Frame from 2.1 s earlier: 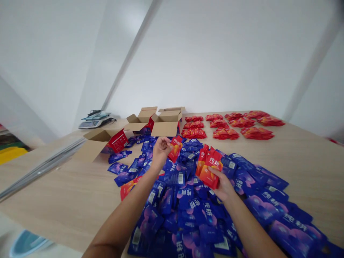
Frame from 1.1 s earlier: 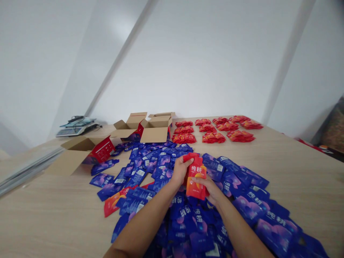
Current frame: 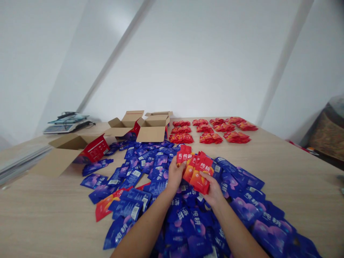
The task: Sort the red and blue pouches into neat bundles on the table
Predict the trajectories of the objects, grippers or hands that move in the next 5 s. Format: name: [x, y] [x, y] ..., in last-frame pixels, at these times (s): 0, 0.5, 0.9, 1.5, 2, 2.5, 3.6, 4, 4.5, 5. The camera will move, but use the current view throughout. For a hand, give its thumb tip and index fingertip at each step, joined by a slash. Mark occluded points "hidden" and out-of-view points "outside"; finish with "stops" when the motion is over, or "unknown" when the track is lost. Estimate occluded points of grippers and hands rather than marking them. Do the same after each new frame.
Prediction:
bundle of red pouches: [196, 169] [198, 169] [199, 168] [199, 169] [199, 167] [198, 167] [200, 173] stops
left hand: [187, 162]/[183, 155] [183, 162]/[187, 160] [195, 168]/[193, 164] [195, 169]/[192, 164] [189, 164]/[189, 160] [187, 164]/[187, 157] [197, 170]/[191, 157] [156, 195]/[155, 180] [163, 189]/[165, 177] [125, 191]/[123, 184]
right hand: [199, 173]/[197, 170] [202, 171]/[201, 168] [204, 172]/[203, 167] [205, 172]/[203, 167] [208, 171]/[206, 167] [208, 171]/[206, 167] [199, 173]/[198, 170] [203, 172]/[201, 168] stops

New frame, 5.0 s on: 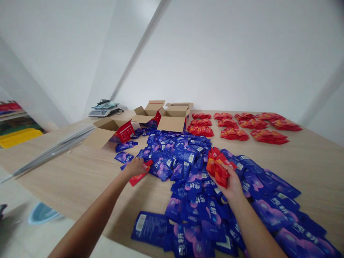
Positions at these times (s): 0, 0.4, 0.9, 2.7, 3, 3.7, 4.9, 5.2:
bundle of red pouches: [219, 166] [220, 166] [218, 165] [218, 167] [218, 166] [220, 164] [225, 163] [228, 162]
red pouch: [140, 174] [145, 160] [206, 155] hidden hidden hidden hidden hidden
red pouch: hidden hidden hidden [161, 167] [167, 162] [183, 147] [211, 156] [203, 150]
left hand: [147, 169]/[146, 163] [150, 164]/[144, 155] [208, 155]/[205, 149] [159, 174]/[161, 165] [168, 165]/[163, 167] [182, 144]/[178, 145] [211, 162]/[213, 158] [206, 150]/[204, 149]
right hand: [222, 166]/[219, 161] [220, 167]/[221, 165] [218, 167]/[220, 165] [218, 167]/[219, 166] [218, 167]/[219, 167] [219, 167]/[220, 165] [224, 164]/[223, 163] [226, 163]/[227, 163]

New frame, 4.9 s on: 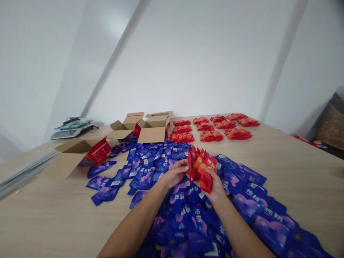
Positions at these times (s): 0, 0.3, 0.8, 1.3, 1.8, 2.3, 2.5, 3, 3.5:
bundle of red pouches: [204, 168] [207, 166] [197, 169] [195, 170] [204, 158] [242, 135] [241, 142] [241, 146] [242, 146]
red pouch: [190, 164] [183, 159] [187, 159] hidden hidden hidden hidden hidden hidden
left hand: [190, 170]/[192, 165] [185, 158]/[184, 158] [183, 155]/[191, 156] unknown
right hand: [203, 169]/[202, 168] [205, 168]/[206, 167] [195, 173]/[195, 168] [193, 175]/[193, 166] [203, 161]/[205, 151] [241, 144]/[247, 134] [241, 149]/[246, 138] [239, 150]/[245, 141] [239, 149]/[242, 140]

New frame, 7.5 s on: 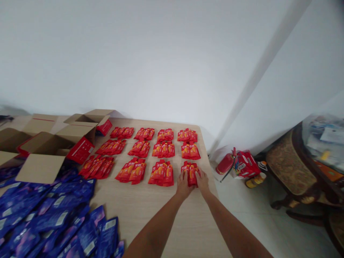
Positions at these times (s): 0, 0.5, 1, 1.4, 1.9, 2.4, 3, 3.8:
left hand: [196, 187]/[187, 171] [191, 188]/[191, 172] [188, 189]/[190, 172] [186, 187]/[186, 174] [189, 182]/[189, 174] [188, 186]/[189, 174] [186, 188]/[188, 175] [182, 196]/[185, 178]
right hand: [198, 172]/[198, 168] [203, 177]/[202, 173] [201, 178]/[200, 172] [196, 177]/[196, 179] [197, 176]/[197, 176] [198, 177]/[199, 176] stops

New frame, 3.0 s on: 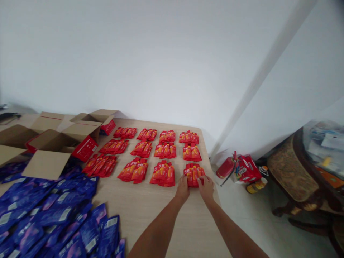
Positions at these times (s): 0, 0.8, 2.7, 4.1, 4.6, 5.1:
left hand: [187, 189]/[189, 176] [182, 197]/[186, 179] [187, 191]/[183, 177] [186, 191]/[186, 175] [172, 211]/[176, 190] [108, 245]/[122, 218]
right hand: [200, 179]/[200, 178] [199, 180]/[200, 178] [189, 179]/[189, 178] [202, 186]/[200, 187] [189, 195]/[186, 199] [139, 235]/[136, 236]

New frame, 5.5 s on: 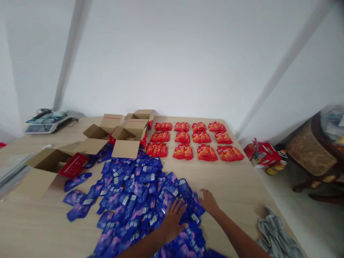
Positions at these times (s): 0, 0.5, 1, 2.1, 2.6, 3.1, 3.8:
pile of blue pouches: [142, 204] [146, 209] [143, 201] [143, 219] [146, 214] [142, 202] [135, 202]
right hand: [200, 199]/[199, 191] [194, 221]/[196, 204] [193, 219]/[195, 206] outside/[231, 251] outside [176, 255]/[179, 234] [180, 212]/[182, 203]

